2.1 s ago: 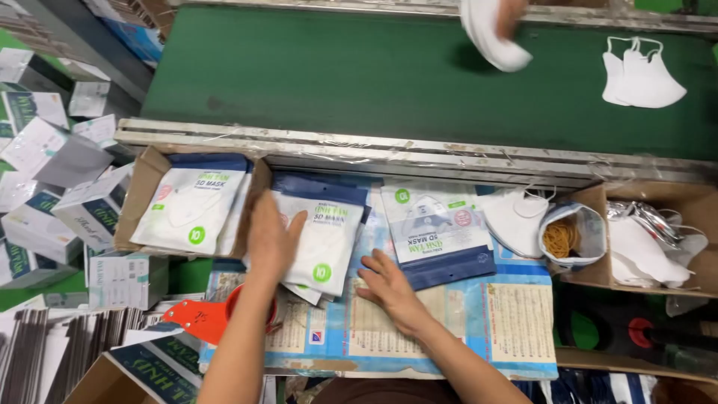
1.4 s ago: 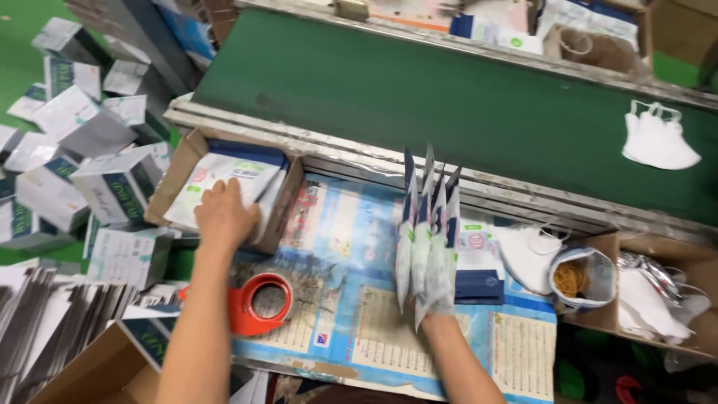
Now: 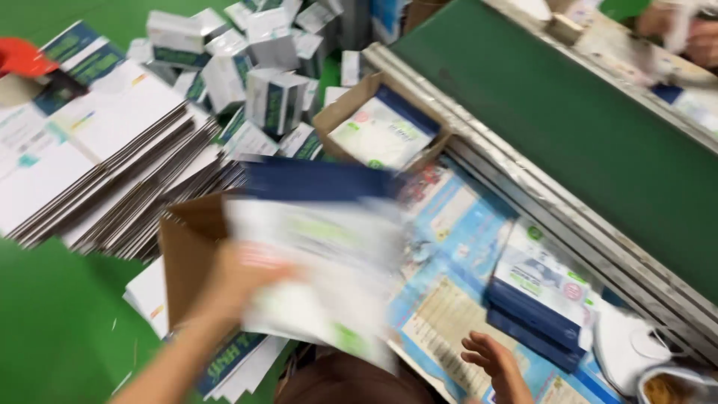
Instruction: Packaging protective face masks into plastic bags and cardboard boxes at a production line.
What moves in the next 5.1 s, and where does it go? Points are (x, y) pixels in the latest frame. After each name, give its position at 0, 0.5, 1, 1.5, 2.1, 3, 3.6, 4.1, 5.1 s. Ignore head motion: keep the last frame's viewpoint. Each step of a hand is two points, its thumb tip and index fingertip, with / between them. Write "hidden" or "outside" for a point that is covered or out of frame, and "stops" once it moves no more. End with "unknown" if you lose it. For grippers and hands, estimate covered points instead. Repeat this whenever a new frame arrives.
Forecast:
stack of filled mask bags: (316, 256) (220, 243) hidden hidden hidden hidden hidden hidden hidden
stack of white masks: outside outside outside outside outside (638, 214) (450, 334) (455, 394) (532, 373)
plastic mask bag with blue top: (541, 286) (541, 286) (541, 286) (541, 286) (541, 286) (541, 286) (541, 286) (541, 286) (514, 288)
left hand: (295, 273)/(290, 269) (196, 245)/(196, 247) unknown
right hand: (489, 388)/(491, 344) (440, 352)/(451, 333) (505, 311)/(522, 290) (622, 235)/(669, 230) (620, 231)/(668, 228) (649, 245)/(652, 235) (450, 348)/(479, 317) (454, 367)/(467, 336) (509, 359)/(511, 345)

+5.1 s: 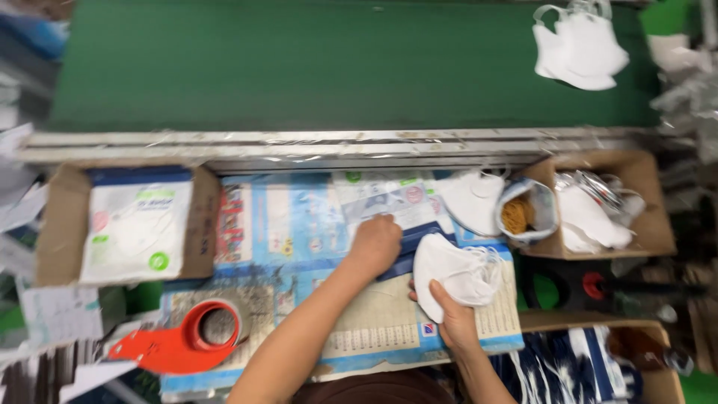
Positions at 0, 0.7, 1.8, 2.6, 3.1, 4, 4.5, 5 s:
stack of white masks: (579, 52) (579, 52) (579, 52) (579, 52) (579, 52) (396, 304) (392, 331) (389, 325)
plastic mask bag with blue top: (393, 222) (367, 224) (392, 335) (336, 308) (252, 267) (278, 294) stops
left hand: (392, 242)/(391, 240) (396, 268)/(392, 267) (397, 331)/(400, 313) (342, 295)/(336, 285) (252, 221)/(234, 185) (391, 318)/(395, 282) (391, 335)/(398, 310) (326, 229)/(328, 219)
right hand: (430, 284)/(426, 267) (424, 273)/(417, 268) (423, 324)/(420, 313) (372, 326)/(374, 325) (381, 106)/(405, 45) (405, 332)/(412, 282) (395, 333)/(394, 304) (393, 326)/(394, 302)

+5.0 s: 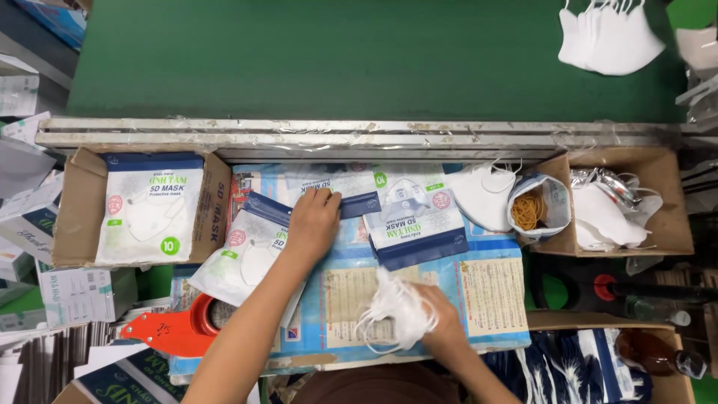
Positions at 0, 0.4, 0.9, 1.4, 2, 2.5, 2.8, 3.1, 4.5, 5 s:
stack of white masks: (397, 312) (389, 315) (442, 244) (464, 274) hidden hidden hidden hidden hidden hidden
plastic mask bag with blue top: (337, 191) (338, 188) (378, 205) (398, 215) (402, 304) (411, 333) (404, 341) (395, 345) (307, 292) (277, 210)
left hand: (338, 213)/(340, 203) (337, 210)/(337, 208) (401, 241)/(396, 236) (426, 270)/(429, 255) (442, 343)/(446, 329) (429, 334)/(421, 330) (424, 332)/(422, 326) (423, 340)/(420, 333) (315, 261)/(300, 237) (260, 187)/(243, 179)
right hand: (402, 313)/(404, 289) (397, 313)/(402, 282) (417, 258)/(417, 245) (438, 277)/(433, 258) (423, 312)/(421, 308) (434, 335)/(432, 329) (431, 342)/(428, 326) (416, 340)/(420, 330) (340, 296)/(335, 283) (423, 69)/(464, 0)

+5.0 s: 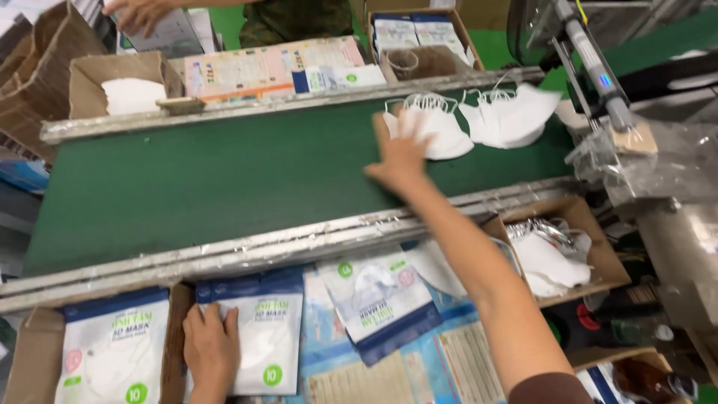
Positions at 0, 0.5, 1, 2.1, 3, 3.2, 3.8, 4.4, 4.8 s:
stack of white masks: (432, 130) (313, 265) outside (476, 380) (462, 356) (473, 358) (464, 353) hidden hidden
plastic mask bag with blue top: (256, 331) (258, 346) stops
plastic mask bag with blue top: (378, 301) (378, 301) (378, 301) (378, 301) (373, 297) (373, 301) (380, 339) outside outside
left hand: (235, 312)/(217, 308) (323, 309)/(278, 269) outside/(392, 391) (399, 366)/(405, 347) (393, 345)/(395, 335) (404, 347)/(403, 342) (429, 378)/(424, 368) outside/(449, 382) outside/(436, 401)
right hand: (367, 172)/(386, 117) (363, 288)/(352, 250) outside/(426, 394) (437, 393)/(431, 373) (441, 374)/(438, 354) (445, 373)/(441, 349) (438, 368)/(426, 352) outside/(435, 390) outside/(443, 394)

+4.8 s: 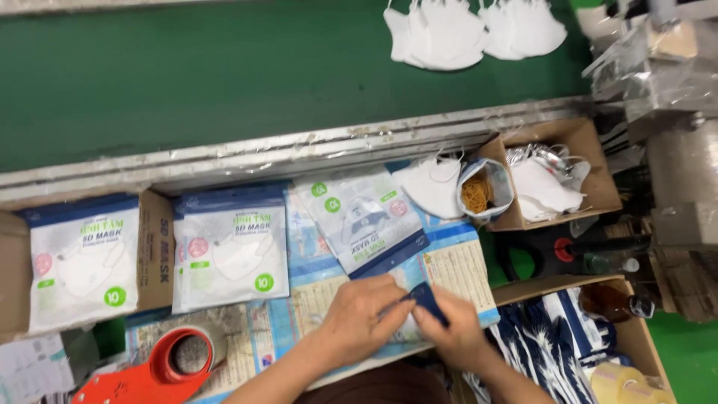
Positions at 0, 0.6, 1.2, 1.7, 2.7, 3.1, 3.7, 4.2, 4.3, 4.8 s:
pair of filled mask bags: (83, 261) (83, 261) (83, 261) (86, 265) (68, 261) outside (306, 312) (346, 353) (342, 347) (289, 346)
plastic mask bag with blue top: hidden hidden hidden hidden hidden (325, 262) hidden hidden hidden (348, 316)
plastic mask bag with blue top: (230, 248) (230, 248) (230, 248) hidden hidden (315, 282) hidden hidden hidden (319, 358)
plastic mask bag with blue top: (406, 314) (376, 318) (257, 257) (211, 264) (297, 271) (340, 263) hidden hidden hidden (310, 345)
left hand: (408, 308)/(406, 303) (368, 301)/(369, 288) (254, 270)/(223, 249) (97, 255)/(39, 263) (37, 254)/(22, 244) outside (255, 292)/(243, 285) outside/(285, 307) (342, 384)/(299, 315) (284, 347)/(307, 316)
right hand: (418, 311)/(414, 300) (414, 314)/(417, 314) (327, 272)/(322, 251) (244, 254)/(254, 219) (346, 261)/(322, 258) (354, 259)/(334, 256) (349, 297)/(330, 264) (378, 374)/(374, 309) (374, 357)/(371, 295) outside/(350, 367)

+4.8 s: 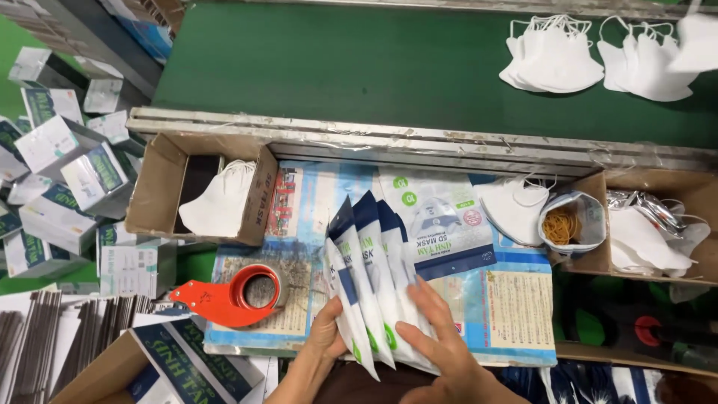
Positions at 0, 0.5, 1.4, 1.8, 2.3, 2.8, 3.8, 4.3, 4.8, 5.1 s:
pair of filled mask bags: (353, 286) (305, 330) outside (172, 369) hidden hidden hidden hidden hidden hidden
stack of white masks: (647, 65) (647, 65) (647, 65) (647, 65) (647, 65) (647, 65) (389, 240) (445, 334) (410, 316) (407, 347)
plastic mask bag with blue top: (406, 286) (374, 302) hidden hidden hidden hidden hidden hidden hidden hidden
plastic mask bag with blue top: (390, 286) (356, 310) hidden hidden hidden hidden hidden hidden hidden hidden
plastic mask bag with blue top: (376, 286) (338, 317) hidden hidden hidden hidden hidden hidden hidden hidden
left hand: (339, 297)/(363, 282) (296, 333)/(310, 298) outside (178, 361)/(182, 353) unknown
right hand: (401, 403)/(403, 320) (439, 346)/(414, 301) (424, 292)/(421, 274) (409, 318)/(406, 297) (396, 268)/(391, 237) (442, 132)/(458, 108) (425, 266)/(428, 223) (421, 340)/(424, 310) (415, 332)/(419, 295) (414, 343)/(421, 299)

